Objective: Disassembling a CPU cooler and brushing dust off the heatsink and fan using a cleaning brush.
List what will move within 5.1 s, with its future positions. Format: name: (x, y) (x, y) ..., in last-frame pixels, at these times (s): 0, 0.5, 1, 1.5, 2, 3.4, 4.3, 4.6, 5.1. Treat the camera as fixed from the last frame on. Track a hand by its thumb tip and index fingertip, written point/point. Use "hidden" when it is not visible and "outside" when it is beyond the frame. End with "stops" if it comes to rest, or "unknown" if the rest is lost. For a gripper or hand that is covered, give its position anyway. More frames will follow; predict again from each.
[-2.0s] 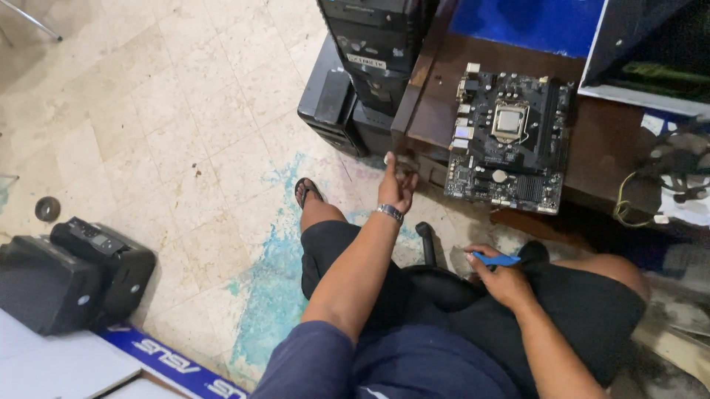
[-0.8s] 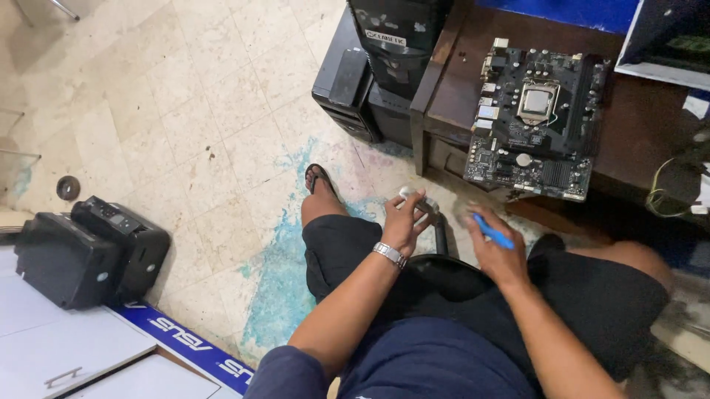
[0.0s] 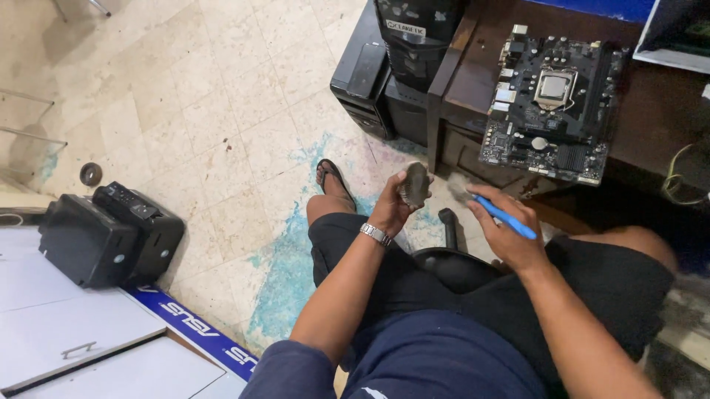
round aluminium heatsink: (416, 184) (426, 197) (433, 171) (562, 151) (708, 124) (708, 127) hidden hidden hidden
black CPU cooler fan: outside outside outside outside outside (501, 241) (416, 192) (407, 192) (401, 186)
blue-handled cleaning brush: (494, 211) (468, 219) (527, 238) outside outside (536, 287) (471, 210) (434, 191) (438, 186)
left hand: (403, 172)/(422, 170) (430, 187)/(430, 186) (455, 189)/(418, 139) (559, 182)/(542, 103) (664, 170)/outside (488, 235)/(499, 228) (417, 191)/(417, 183) (401, 191)/(399, 182) (398, 186)/(394, 177)
right hand: (468, 201)/(467, 188) (453, 215)/(454, 202) (513, 220)/(499, 217) outside outside (520, 283)/(528, 264) (450, 204)/(452, 183) (424, 195)/(423, 188) (428, 192)/(426, 183)

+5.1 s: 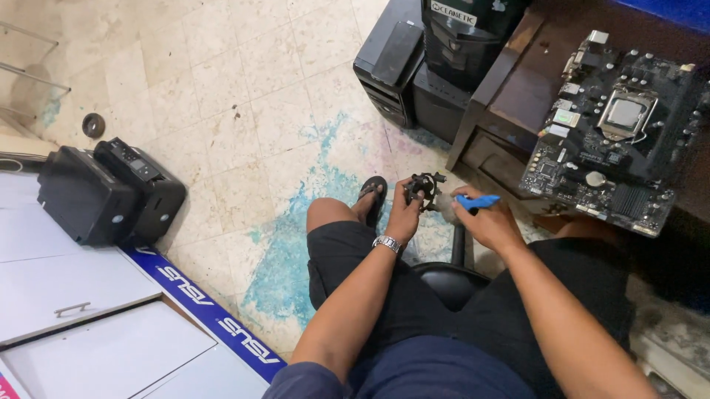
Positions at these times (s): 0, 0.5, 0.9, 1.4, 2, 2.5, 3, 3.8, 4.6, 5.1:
black CPU cooler fan: (423, 191) (434, 209) (438, 208) (438, 205) (449, 212) (436, 206) (433, 208) (428, 210) (423, 210) (423, 205)
blue-handled cleaning brush: (467, 203) (446, 205) (459, 209) (463, 207) (496, 221) (484, 214) (462, 223) (459, 228) (489, 210) (474, 226)
left hand: (420, 191)/(417, 180) (434, 202)/(436, 198) (441, 208)/(442, 198) (428, 193)/(445, 195) (444, 226)/(443, 199) (429, 216)/(430, 195) (423, 209)/(430, 200) (415, 210)/(422, 202) (443, 226)/(409, 179) (433, 218)/(394, 182)
right hand: (455, 208)/(453, 197) (438, 205)/(432, 192) (454, 205)/(446, 193) (456, 208)/(453, 194) (473, 221)/(473, 215) (465, 215)/(461, 210) (444, 217)/(439, 208) (437, 225)/(430, 213) (467, 204)/(464, 195) (459, 223)/(455, 212)

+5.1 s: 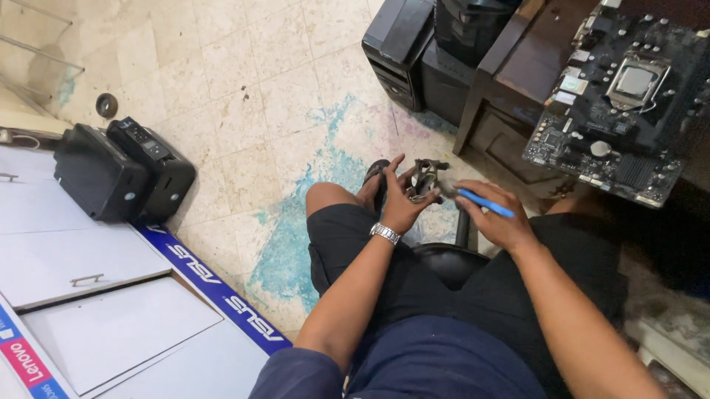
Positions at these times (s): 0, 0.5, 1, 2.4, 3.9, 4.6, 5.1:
black CPU cooler fan: (426, 181) (423, 179) (427, 177) (412, 187) (408, 173) (407, 177) (409, 184)
blue-handled cleaning brush: (476, 199) (482, 195) (466, 182) (478, 199) (491, 187) (466, 196) (472, 204)
left hand: (436, 193)/(399, 157) (420, 177)/(419, 154) (422, 179)/(420, 152) (403, 172)/(404, 175) (409, 184)/(387, 147) (394, 181)/(398, 160) (402, 187)/(406, 167)
right hand: (461, 197)/(458, 186) (464, 191)/(463, 178) (451, 181)/(449, 170) (451, 192)/(454, 179) (489, 161)/(471, 174) (441, 191)/(444, 174) (455, 203)/(451, 188)

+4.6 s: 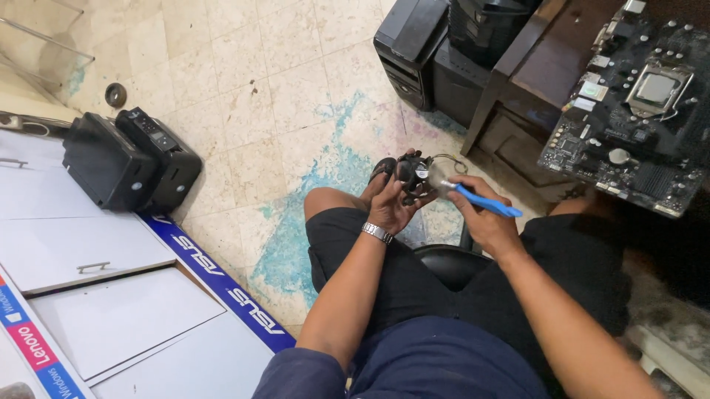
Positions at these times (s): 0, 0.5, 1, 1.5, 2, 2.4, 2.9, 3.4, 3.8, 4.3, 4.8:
black CPU cooler fan: (415, 177) (417, 184) (428, 206) (430, 201) (422, 197) (418, 186) (424, 190) (448, 200) (444, 212) (457, 224) (420, 203)
blue-handled cleaning brush: (475, 198) (481, 207) (485, 212) (478, 214) (495, 220) (529, 215) (548, 222) (573, 268) (559, 236) (525, 217) (579, 262)
left hand: (403, 180)/(407, 160) (410, 187)/(414, 167) (422, 207)/(427, 178) (423, 213)/(427, 167) (435, 217)/(418, 166) (433, 207)/(410, 163) (440, 216)/(409, 150) (424, 230)/(471, 171) (429, 245)/(460, 185) (463, 269)/(444, 196) (420, 210)/(419, 184)
right hand: (450, 192)/(453, 176) (464, 206)/(461, 190) (464, 210)/(460, 200) (458, 212)/(455, 199) (467, 209)/(466, 199) (498, 204)/(497, 191) (512, 206)/(512, 192) (525, 231)/(507, 224) (515, 221)/(507, 205) (472, 203)/(477, 215) (592, 263)/(547, 214)

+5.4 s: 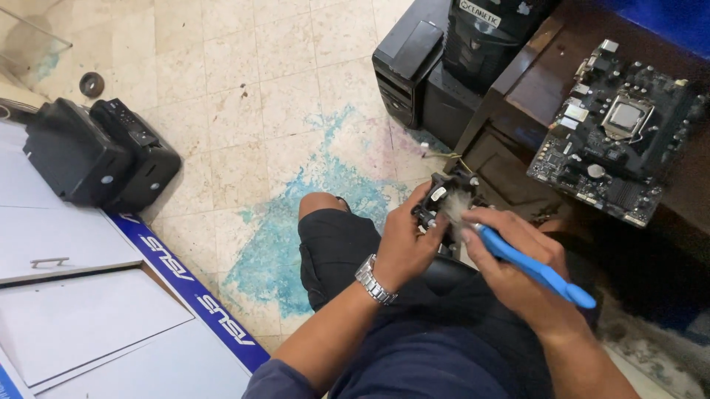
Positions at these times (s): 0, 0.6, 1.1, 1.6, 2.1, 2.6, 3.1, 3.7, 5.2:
black CPU cooler fan: (448, 204) (454, 203) (418, 200) (422, 200) (431, 209) (429, 208) (421, 204) (419, 200) (420, 207)
blue-handled cleaning brush: (516, 255) (512, 243) (528, 221) (475, 230) (465, 246) (471, 223) (479, 195) (520, 218) (492, 229)
left hand: (450, 209)/(447, 180) (460, 214)/(458, 185) (421, 204)/(413, 182) (421, 211)/(407, 199) (424, 213)/(422, 208) (424, 211)/(419, 207) (416, 207)/(411, 201) (409, 197)/(410, 199) (398, 213)/(419, 202)
right hand: (467, 231)/(465, 217) (479, 207)/(479, 196) (484, 211)/(483, 201) (450, 213)/(445, 202) (443, 224)/(431, 220) (443, 209)/(438, 198) (445, 202)/(445, 191) (475, 200)/(474, 184) (451, 222)/(448, 204)

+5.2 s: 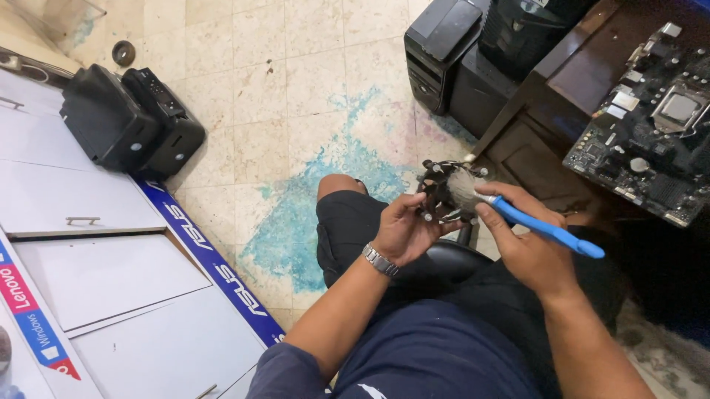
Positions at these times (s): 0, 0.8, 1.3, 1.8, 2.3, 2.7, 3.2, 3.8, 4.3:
black CPU cooler fan: (448, 192) (448, 176) (453, 193) (449, 196) (447, 195) (445, 192) (436, 184) (447, 187) (446, 193)
blue-handled cleaning brush: (524, 218) (522, 214) (529, 213) (489, 209) (473, 198) (494, 170) (481, 184) (499, 189) (495, 194)
left hand: (425, 196)/(448, 187) (447, 209)/(453, 183) (442, 189)/(443, 188) (447, 195)/(441, 197) (443, 200)/(435, 197) (438, 193)/(428, 189) (427, 181)/(422, 184) (438, 188)/(428, 186) (445, 201)/(430, 198)
right hand: (481, 208)/(479, 190) (473, 200)/(478, 182) (490, 192)/(495, 173) (463, 201)/(460, 187) (452, 197)/(445, 184) (486, 181)/(487, 169) (475, 193)/(478, 183) (472, 185)/(474, 170) (457, 190)/(462, 173)

